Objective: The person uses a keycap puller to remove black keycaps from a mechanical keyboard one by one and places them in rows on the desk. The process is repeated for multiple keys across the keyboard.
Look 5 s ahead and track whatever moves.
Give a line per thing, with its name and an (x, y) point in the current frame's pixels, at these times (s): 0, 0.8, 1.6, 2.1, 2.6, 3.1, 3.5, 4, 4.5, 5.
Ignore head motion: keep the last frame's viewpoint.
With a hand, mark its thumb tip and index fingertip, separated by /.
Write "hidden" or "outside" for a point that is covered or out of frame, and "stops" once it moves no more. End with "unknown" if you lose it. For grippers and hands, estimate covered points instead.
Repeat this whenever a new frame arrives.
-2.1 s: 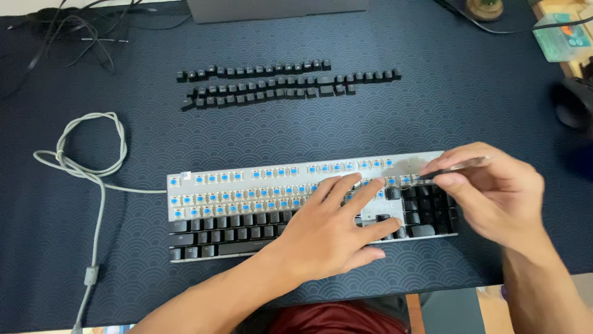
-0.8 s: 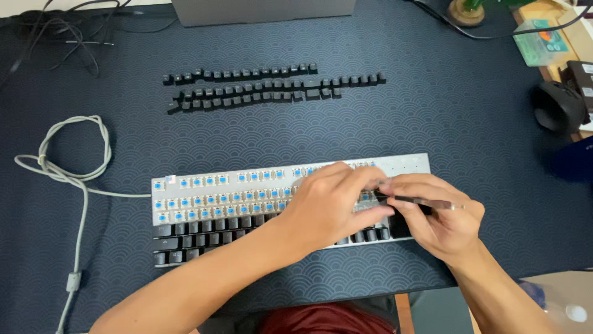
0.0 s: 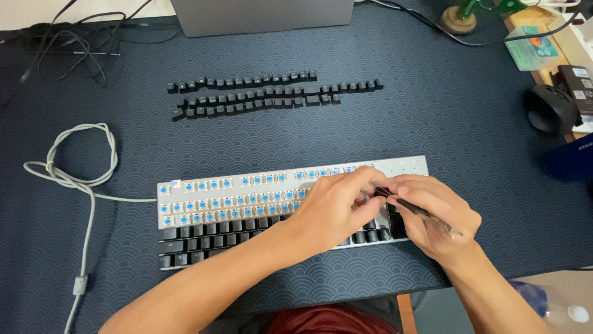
metal tweezer-style keycap puller: (419, 212) (397, 212) hidden hidden (446, 174) (410, 189) (422, 196) (419, 215) (429, 213) (421, 217)
small black keycap: (381, 192) (372, 197) (345, 100) stops
left hand: (379, 198)/(386, 184) (371, 205)/(368, 178) (375, 216)/(375, 195) (379, 223)/(373, 200) (387, 228)/(380, 180) (384, 249)/(381, 180) (384, 248)/(380, 181) (387, 206)/(382, 196) (381, 205)/(394, 188) (377, 198)/(391, 181)
right hand: (387, 192)/(395, 190) (377, 199)/(374, 195) (351, 106)/(350, 94) (378, 89)/(379, 76) (423, 185)/(437, 189) (393, 195)/(397, 194) (406, 192)/(400, 197) (385, 205)/(388, 206) (397, 197)/(400, 198) (395, 199)/(396, 188)

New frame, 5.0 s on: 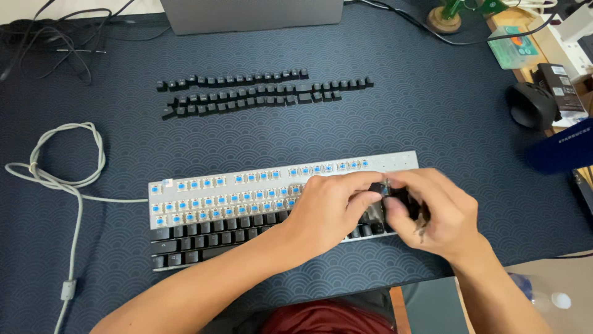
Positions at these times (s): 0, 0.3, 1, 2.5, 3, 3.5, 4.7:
metal tweezer-style keycap puller: (415, 210) (406, 193) (366, 94) (430, 169) (421, 183) (425, 191) (452, 206)
small black keycap: (381, 188) (374, 175) (348, 98) (348, 93) stops
small black keycap: (396, 188) (396, 188) (396, 188) (396, 188) hidden hidden (409, 185)
left hand: (372, 192)/(385, 175) (366, 186)/(371, 158) (373, 199)/(368, 180) (373, 240)/(374, 183) (401, 235)/(393, 177) (398, 229)/(393, 173) (394, 189)/(403, 169)
right hand: (389, 193)/(390, 182) (377, 180)/(374, 171) (352, 101)/(350, 91) (413, 181)/(415, 180) (405, 186)/(404, 186) (405, 181)/(401, 185) (422, 189)/(431, 198)

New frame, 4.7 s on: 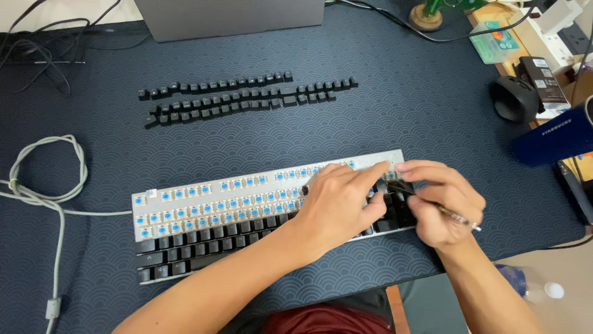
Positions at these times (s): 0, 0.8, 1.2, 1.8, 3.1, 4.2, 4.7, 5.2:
metal tweezer-style keycap puller: (435, 206) (411, 141) (351, 96) (377, 76) (425, 168) (426, 197) (420, 202) (422, 210)
small black keycap: (393, 186) (386, 128) (339, 96) stops
small black keycap: (393, 187) (393, 187) (393, 187) (393, 187) (393, 187) (385, 189) (382, 190) (375, 180)
left hand: (379, 191)/(386, 171) (375, 188)/(376, 165) (375, 187)/(372, 170) (383, 200)/(387, 181) (379, 201)/(380, 186) (391, 198)/(385, 179) (388, 193)/(392, 180) (377, 188)/(384, 166)
right hand: (406, 190)/(415, 199) (385, 134)/(385, 123) (345, 102)/(341, 89) (365, 95)/(372, 62) (411, 176)/(413, 166) (401, 191)/(401, 192) (393, 190)/(399, 186) (383, 186)/(390, 191)

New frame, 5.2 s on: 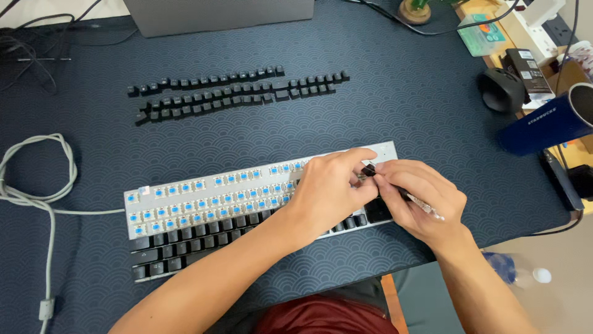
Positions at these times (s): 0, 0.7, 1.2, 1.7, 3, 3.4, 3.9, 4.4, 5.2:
metal tweezer-style keycap puller: (413, 199) (409, 184) (372, 123) (350, 86) (405, 184) (404, 184) (409, 179) (427, 139) (356, 79)
small black keycap: (368, 171) (372, 158) (351, 94) (338, 87) stops
long black keycap: (398, 180) (398, 180) (398, 180) (398, 180) (397, 176) (397, 177) (396, 169) (400, 135) (350, 90)
left hand: (370, 180)/(376, 157) (365, 165)/(368, 148) (361, 177)/(361, 164) (362, 177)/(360, 162) (377, 185)/(392, 171) (373, 182)/(381, 171) (386, 179)/(391, 172) (397, 127)/(397, 136) (328, 181)/(333, 157)
right hand: (376, 176)/(383, 181) (372, 169)/(377, 149) (352, 99)/(351, 89) (341, 90)/(340, 81) (386, 180)/(406, 194) (387, 177)/(404, 194) (394, 178)/(405, 186) (396, 144)/(399, 144) (349, 100)/(356, 92)

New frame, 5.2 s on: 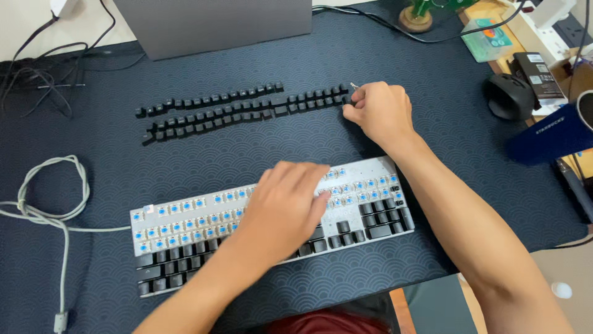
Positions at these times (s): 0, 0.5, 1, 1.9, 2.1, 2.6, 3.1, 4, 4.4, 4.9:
metal tweezer-style keycap puller: (356, 88) (390, 76) (432, 177) (409, 207) (418, 201) (431, 216) (431, 232) (397, 176) (342, 113) (360, 93)
small black keycap: (389, 203) (389, 203) (389, 203) hidden hidden (384, 201) (378, 202) (364, 166) (338, 108) (336, 108)
left hand: (323, 195)/(327, 170) (352, 247)/(346, 215) (349, 248)/(348, 215) (383, 236)/(389, 178) (383, 235)/(389, 177) (383, 201)/(382, 193) (382, 208)/(393, 196) (356, 182)/(364, 157) (379, 230)/(388, 211) (360, 218)/(368, 189)
right hand: (349, 109)/(356, 101) (391, 101)/(383, 82) (419, 188)/(429, 174) (392, 197)/(390, 196) (395, 196)/(394, 197) (394, 201)/(402, 202) (387, 206)/(398, 207) (371, 171)/(370, 161) (345, 115)/(338, 112) (352, 105)/(354, 79)

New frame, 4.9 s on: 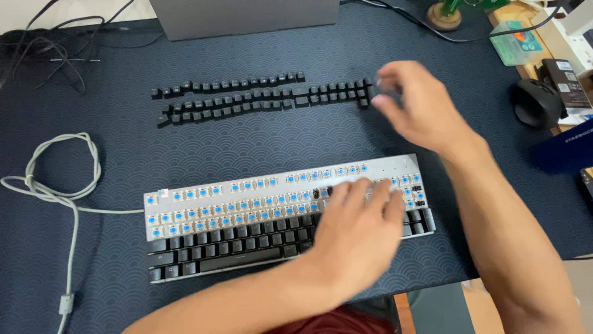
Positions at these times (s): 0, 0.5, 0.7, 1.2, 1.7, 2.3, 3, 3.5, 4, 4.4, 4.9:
metal tweezer-style keycap puller: (387, 90) (459, 192) (447, 191) (432, 200) (424, 211) (457, 213) (446, 216) (427, 198) (375, 115) (359, 107) (361, 104)
small black keycap: (399, 205) (399, 205) (399, 205) (399, 205) (399, 205) (399, 206) (399, 195) (390, 173) (364, 110) (348, 108) (350, 107)
left hand: (383, 219)/(394, 190) (386, 261)/(375, 164) (377, 252)/(375, 166) (378, 250)/(376, 162) (375, 248)/(375, 166) (407, 247)/(393, 169) (403, 206)/(410, 187) (383, 176)/(395, 165) (394, 206)/(377, 172) (387, 202)/(375, 168) (384, 208)/(377, 169)
right hand: (378, 102)/(383, 75) (431, 202)/(441, 191) (424, 202)/(433, 191) (409, 203)/(415, 198) (397, 203)/(402, 202) (418, 200)/(423, 203) (411, 195)/(421, 196) (394, 186)/(396, 174) (373, 118)/(368, 109) (353, 111)/(349, 105) (356, 110)/(351, 102)

